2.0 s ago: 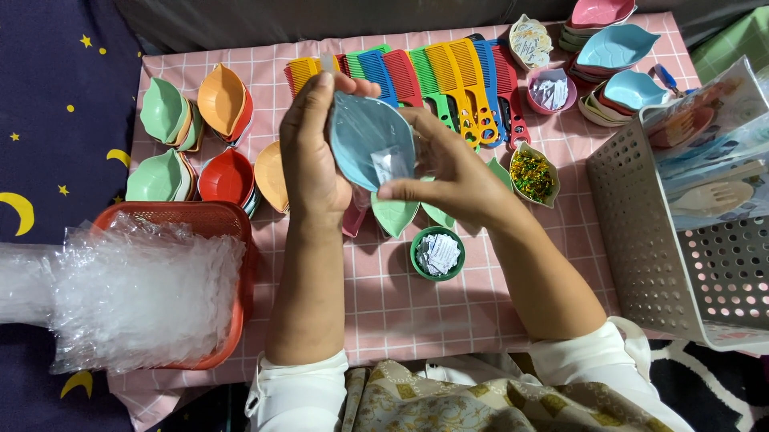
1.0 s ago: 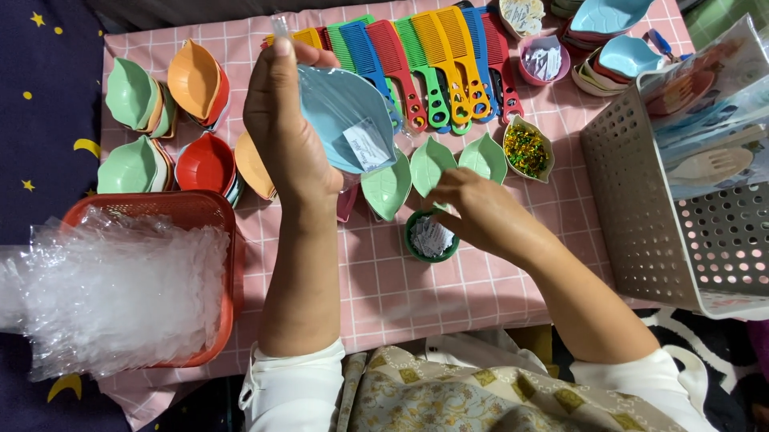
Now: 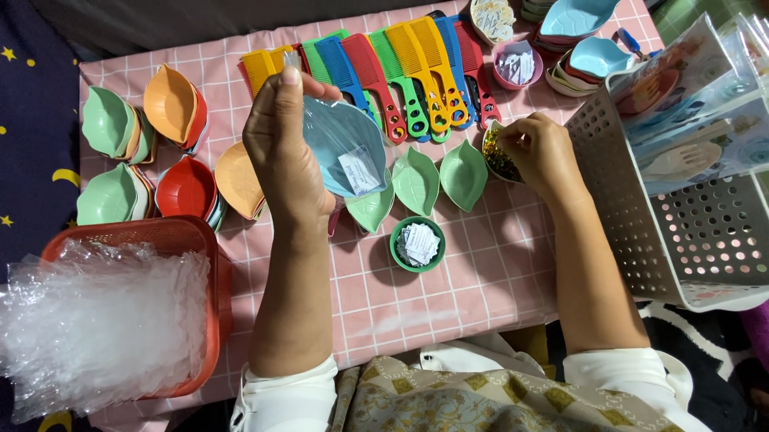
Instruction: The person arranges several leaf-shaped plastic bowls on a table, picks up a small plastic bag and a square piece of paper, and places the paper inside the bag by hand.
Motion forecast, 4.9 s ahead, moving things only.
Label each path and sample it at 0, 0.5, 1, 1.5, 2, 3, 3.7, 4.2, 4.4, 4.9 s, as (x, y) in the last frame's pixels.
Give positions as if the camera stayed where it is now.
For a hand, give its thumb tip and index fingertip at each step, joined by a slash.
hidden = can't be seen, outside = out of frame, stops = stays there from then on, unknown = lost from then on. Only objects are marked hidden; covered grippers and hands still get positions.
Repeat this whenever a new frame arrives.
blue leaf bowl in clear bag with paper label: (344, 148) (345, 148) (342, 150) (347, 152) (351, 157) (430, 181) (410, 193) (410, 190) (403, 184) (378, 160)
gold twist tie: hidden hidden hidden hidden (514, 136) (457, 123) (461, 158) (433, 143) hidden hidden
left hand: (285, 77)/(321, 99) (288, 77)/(323, 99) (290, 78)/(322, 102) (294, 79)/(328, 102) (300, 82)/(336, 106) (438, 137)/(457, 153) (441, 177)/(433, 179) (431, 165)/(427, 159) (419, 150)/(412, 148) (379, 120)/(394, 129)
right hand: (501, 141)/(499, 139) (498, 150)/(496, 145) (495, 158)/(498, 145) (506, 138)/(505, 136) (514, 133)/(512, 126) (458, 141)/(471, 108) (476, 156)/(473, 131) (440, 142)/(443, 128) (425, 140)/(444, 142) (467, 99)/(479, 101)

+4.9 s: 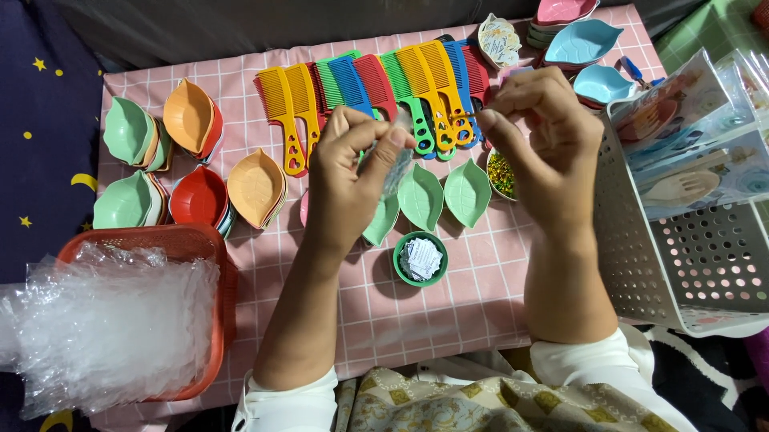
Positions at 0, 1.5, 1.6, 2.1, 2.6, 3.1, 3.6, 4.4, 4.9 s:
blue leaf bowl in clear bag with paper label: (395, 168) (418, 189) (410, 184) (416, 181) (419, 184) (425, 185) (435, 182) (431, 196) (429, 194)
gold twist tie: hidden (413, 145) (408, 145) (415, 141) (414, 141) (421, 140) (438, 150) (441, 150) hidden
left hand: (398, 131)/(411, 140) (402, 143)/(407, 139) (396, 145)/(401, 137) (408, 145)/(403, 139) (401, 141)/(404, 132) (404, 143)/(414, 140) (421, 150)/(436, 148) (428, 145)/(426, 142) (420, 140)/(417, 140)
right hand: (480, 114)/(492, 116) (426, 147)/(429, 148) (420, 150)/(423, 152) (420, 149)/(422, 154) (426, 144)/(429, 145) (436, 138)/(429, 140) (451, 144)/(444, 141) (445, 148)/(437, 154) (427, 151)/(432, 144)

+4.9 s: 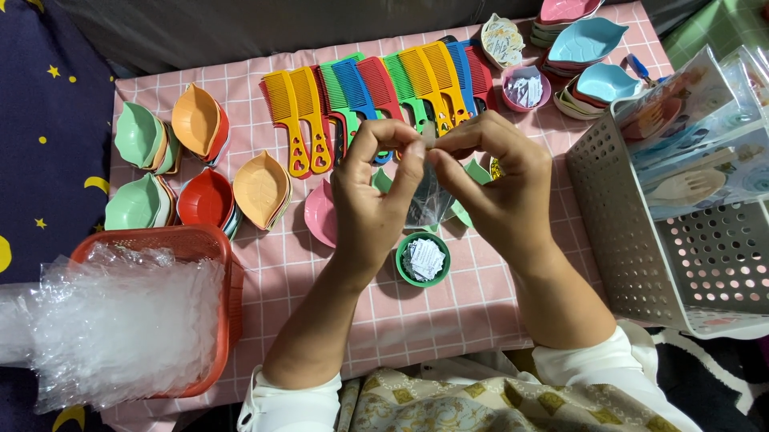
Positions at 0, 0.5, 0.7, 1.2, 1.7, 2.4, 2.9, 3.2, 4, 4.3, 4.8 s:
left hand: (418, 142)/(416, 142) (431, 146)/(432, 141) (443, 156)/(431, 142) (443, 163)/(424, 139) (454, 171)/(436, 146) (453, 172)/(433, 138) (419, 145)/(424, 139) (407, 140)/(402, 145) (402, 145)/(405, 147) (407, 149)/(414, 149) (412, 145)/(412, 142)
right hand: (426, 152)/(431, 146) (437, 143)/(435, 129) (443, 137)/(441, 135) (450, 153)/(446, 106) (449, 144)/(456, 146) (456, 143)/(461, 146) (450, 137)/(452, 127) (405, 165)/(427, 150) (410, 160)/(424, 153) (418, 157)/(431, 152) (415, 158)/(420, 159)

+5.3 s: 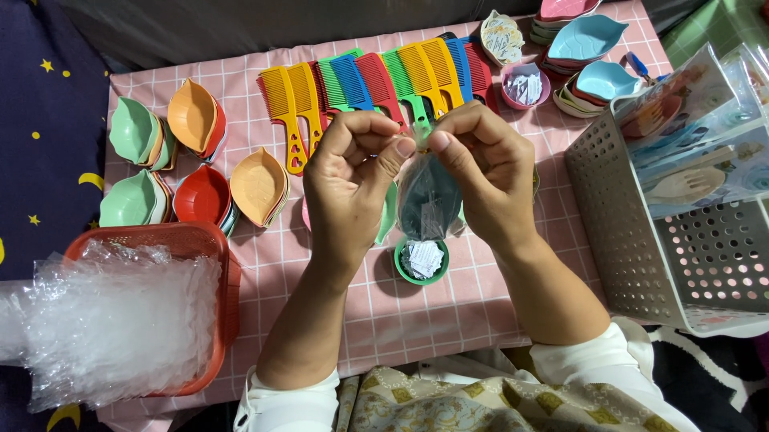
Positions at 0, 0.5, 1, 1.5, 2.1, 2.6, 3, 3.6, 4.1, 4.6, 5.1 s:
blue leaf bowl in clear bag with paper label: (429, 197) (425, 196) (434, 184) (431, 185) (429, 196) (430, 189) (427, 189) (449, 177) (449, 180) (438, 193) (423, 202)
left hand: (405, 138)/(393, 127) (416, 144)/(413, 131) (416, 144)/(416, 146) (403, 135)/(406, 139) (406, 143)/(400, 129) (416, 151)/(405, 120) (401, 141)/(395, 105) (409, 138)/(404, 127) (419, 148)/(417, 145) (409, 143)/(404, 143) (407, 143)/(415, 133)
right hand: (434, 135)/(428, 141) (429, 140)/(420, 141) (416, 150)/(425, 161) (410, 160)/(423, 161) (441, 131)/(436, 137) (434, 127)/(434, 134) (423, 141)/(419, 131) (429, 146)/(425, 139) (422, 162)/(431, 148) (419, 163)/(417, 149) (414, 157)/(414, 160)

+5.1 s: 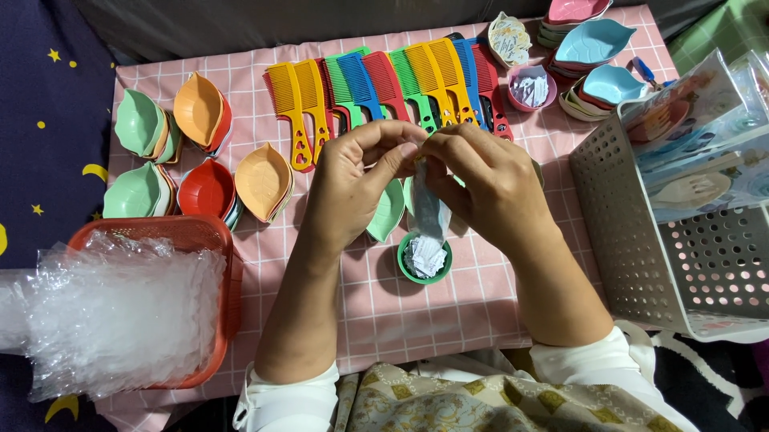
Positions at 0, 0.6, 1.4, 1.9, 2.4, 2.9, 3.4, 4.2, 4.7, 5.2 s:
blue leaf bowl in clear bag with paper label: (430, 199) (440, 190) (428, 221) (418, 217) (439, 202) (431, 200) (453, 170) (444, 192) (443, 191) (430, 184)
gold twist tie: (422, 156) (433, 151) (434, 157) (434, 160) hidden hidden hidden (444, 149) (444, 150) hidden
left hand: (416, 140)/(424, 130) (425, 152)/(430, 145) (443, 170)/(458, 167) (431, 154)/(423, 126) (416, 140)/(417, 137) (413, 136)/(419, 135) (414, 142)/(420, 131) (443, 158)/(429, 132) (441, 155)/(427, 133) (411, 143)/(386, 129)
right hand: (423, 154)/(423, 157) (439, 144)/(435, 146) (447, 172)/(448, 177) (433, 162)/(429, 167) (413, 162)/(423, 157) (418, 160)/(425, 162) (463, 130)/(475, 142) (451, 140)/(451, 138) (453, 135)/(453, 137) (408, 195)/(420, 131)

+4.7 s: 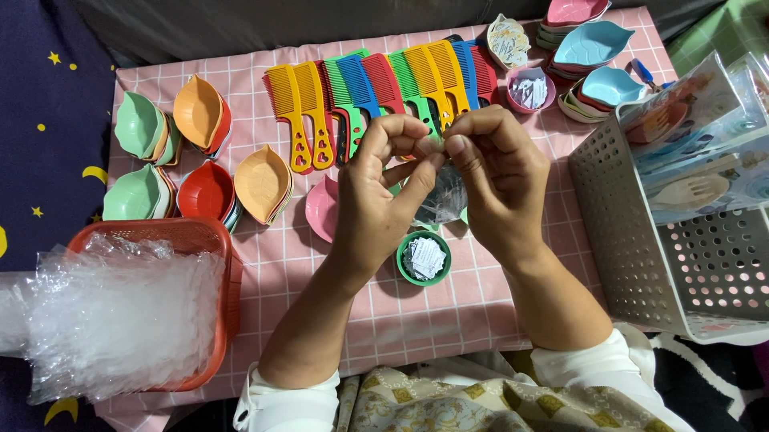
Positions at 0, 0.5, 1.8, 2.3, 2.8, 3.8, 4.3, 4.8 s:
blue leaf bowl in clear bag with paper label: (441, 194) (428, 188) hidden (723, 249) (700, 254) stops
gold twist tie: (442, 154) hidden hidden outside hidden hidden hidden hidden
left hand: (439, 158)/(426, 136) (409, 147)/(384, 132) (268, 150)/(249, 119) (278, 151)/(262, 123) (255, 165)/(238, 137) (224, 327)/(182, 315) (142, 337)/(151, 342) (180, 406)/outside
right hand: (451, 138)/(451, 140) (406, 198)/(418, 135) unknown

